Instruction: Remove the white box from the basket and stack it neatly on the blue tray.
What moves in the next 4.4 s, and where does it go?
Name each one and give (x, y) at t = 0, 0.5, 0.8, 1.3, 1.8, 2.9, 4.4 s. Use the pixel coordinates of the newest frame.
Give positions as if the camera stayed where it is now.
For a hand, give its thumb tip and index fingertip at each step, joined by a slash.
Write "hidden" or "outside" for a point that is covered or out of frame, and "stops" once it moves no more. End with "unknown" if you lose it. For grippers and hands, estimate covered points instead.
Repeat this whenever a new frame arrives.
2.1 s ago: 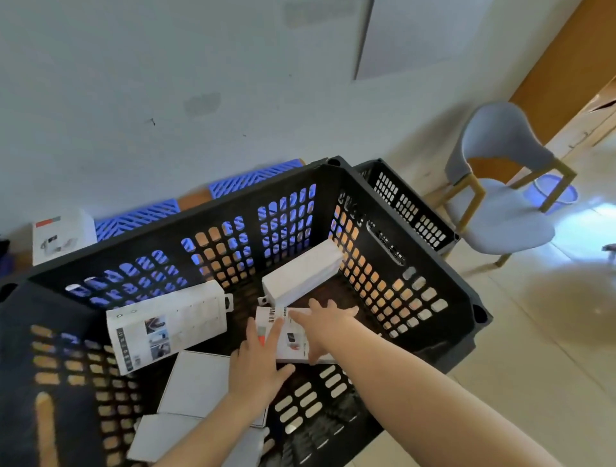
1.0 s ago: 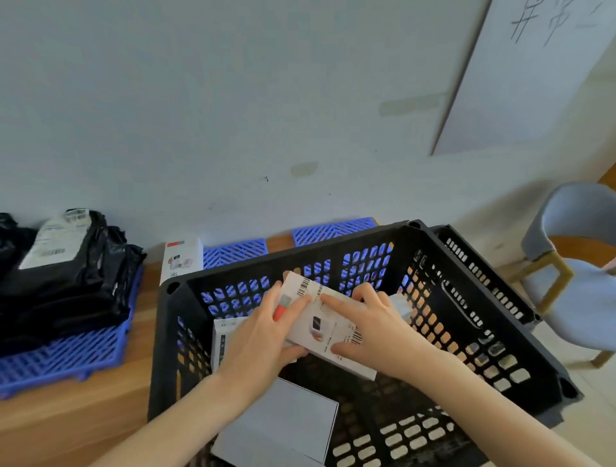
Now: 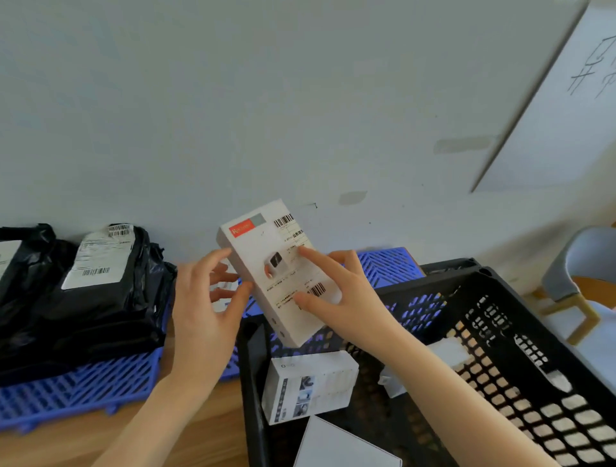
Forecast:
white box with product picture and barcodes: (282, 272) (245, 258) (235, 273) (227, 295) (227, 287) (211, 269) (211, 269)
white box with shipping label and red logo: (310, 386) (310, 386) (310, 386) (310, 386) (310, 386) (310, 386) (331, 378)
left hand: (249, 285)/(228, 249) (224, 283)/(211, 249) (218, 290)/(206, 260) (216, 318)/(212, 284) (218, 305)/(212, 274) (222, 286)/(216, 252) (331, 394)/(314, 358)
right hand: (297, 291)/(300, 243) (230, 275)/(240, 240) (227, 289)/(230, 252) (216, 307)/(220, 273) (210, 300)/(219, 267) (261, 275)/(252, 271) (351, 360)/(352, 339)

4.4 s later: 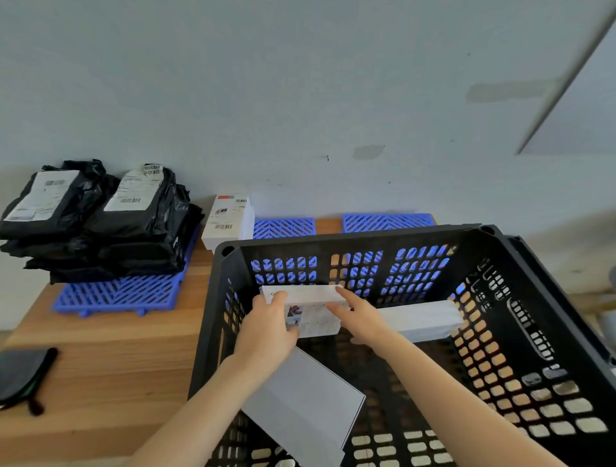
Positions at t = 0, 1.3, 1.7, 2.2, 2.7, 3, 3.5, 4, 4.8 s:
white box with shipping label and red logo: (304, 310) (370, 244) (278, 213) (215, 193) (220, 211) (227, 227) (225, 220) (228, 216) (219, 213)
left hand: (296, 320)/(287, 288) (341, 326)/(313, 247) (266, 278)/(231, 172) (208, 239)/(182, 181) (217, 240)/(199, 200) (225, 245)/(207, 215) (223, 234)/(203, 203) (227, 230)/(205, 197) (205, 221)/(195, 197)
right hand: (328, 299)/(337, 285) (391, 223)/(438, 194) (292, 191)/(328, 155) (215, 181)/(233, 141) (213, 208)/(234, 178) (222, 220)/(237, 195) (227, 215)/(238, 189) (227, 210)/(239, 185) (224, 204)/(232, 189)

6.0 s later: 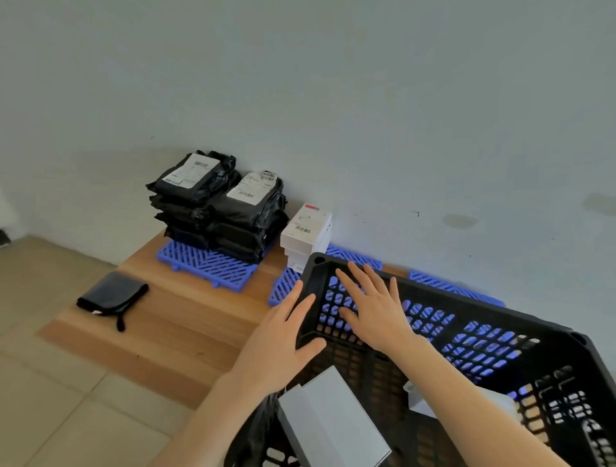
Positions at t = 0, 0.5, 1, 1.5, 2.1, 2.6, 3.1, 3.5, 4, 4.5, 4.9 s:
large black plastic basket: (424, 385) (424, 385) (424, 385) (424, 385) (424, 385) (411, 400) (371, 377) (344, 363) (343, 366) (304, 347) (304, 347)
left hand: (326, 337)/(315, 285) (343, 363)/(330, 327) outside/(475, 428) outside outside outside outside (514, 447)/(434, 457) (480, 444)/(419, 443) (374, 405)/(353, 392) (277, 372)/(256, 346)
right hand: (339, 304)/(340, 265) (376, 329)/(363, 292) (480, 383)/(454, 340) (552, 438)/(518, 395) outside/(595, 444) outside/(571, 440) (570, 452)/(488, 404) (503, 425)/(438, 383) (490, 424)/(452, 392) (390, 359)/(384, 354) (311, 355)/(307, 350)

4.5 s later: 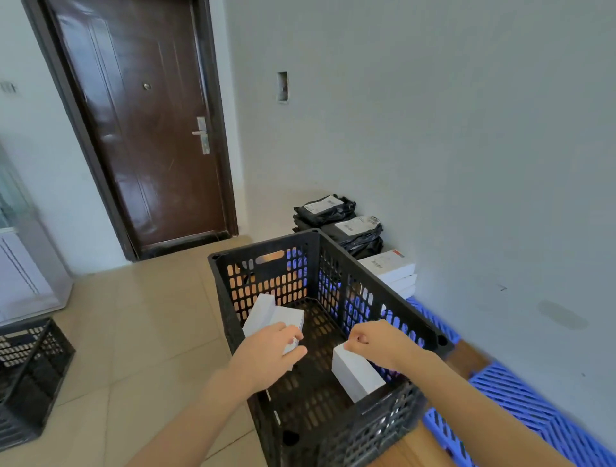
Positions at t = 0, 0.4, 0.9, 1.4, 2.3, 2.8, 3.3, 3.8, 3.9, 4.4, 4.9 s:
plain white box with hang tab: (258, 314) (258, 314) (259, 335) (260, 333) (329, 288) (433, 308) (580, 381) (554, 432) (542, 440) (545, 440) (549, 433)
left hand: (304, 344)/(303, 337) (285, 323)/(285, 306) (257, 306)/(268, 290) (263, 295)/(259, 286) (321, 281)/(328, 253) (424, 336)/(430, 283) (555, 417)/(573, 352) outside/(557, 415) outside/(540, 420) outside/(536, 417) outside/(524, 434)
right hand: (344, 341)/(350, 345) (310, 327)/(314, 328) (252, 322)/(273, 308) (245, 325)/(269, 302) (325, 290)/(352, 271) (452, 323)/(481, 307) (575, 398)/(611, 383) (567, 454)/(592, 447) (555, 461)/(580, 451) outside/(565, 448) outside

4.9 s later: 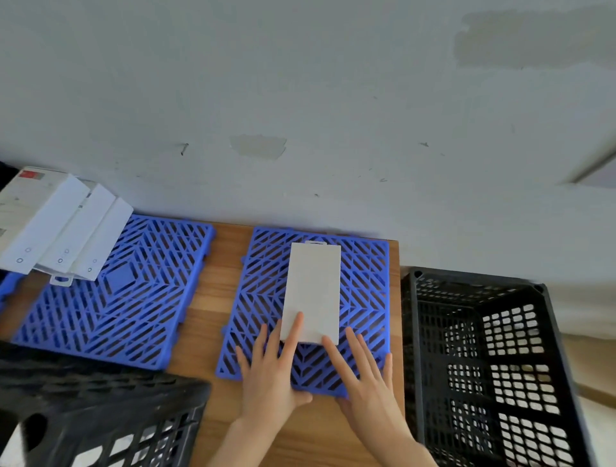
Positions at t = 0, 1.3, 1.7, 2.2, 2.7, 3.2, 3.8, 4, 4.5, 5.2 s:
plain white flat box: outside outside outside outside outside outside outside outside (303, 337) (312, 284)
left hand: (317, 391)/(293, 314) outside outside outside outside outside unknown
right hand: (331, 396)/(326, 337) outside outside outside outside outside unknown

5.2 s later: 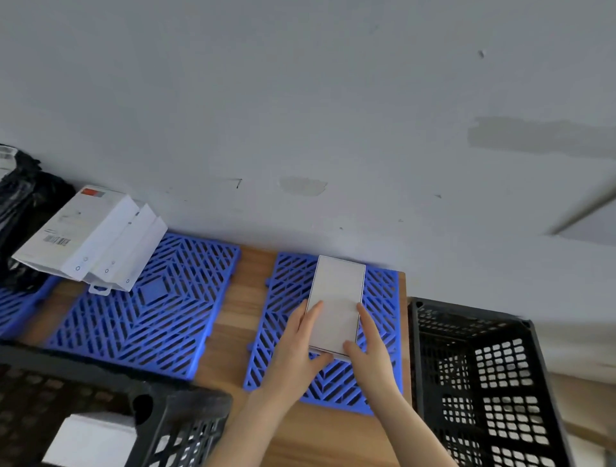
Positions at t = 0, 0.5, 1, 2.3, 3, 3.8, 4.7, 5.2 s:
plain white flat box: (336, 305) (340, 303) (324, 332) stops
plain white thick box with hang tab: (91, 441) (91, 441) (91, 441) (99, 446) outside outside (343, 293) (340, 285)
left hand: (335, 351)/(320, 300) (339, 338)/(326, 287) outside/(80, 447) (61, 459)/(88, 408) outside outside (336, 331)/(324, 285) (336, 337)/(323, 289)
right hand: (348, 342)/(358, 301) (359, 329)/(374, 296) (148, 434)/(139, 381) outside/(115, 410) outside outside (349, 317)/(369, 289) (350, 327)/(359, 294)

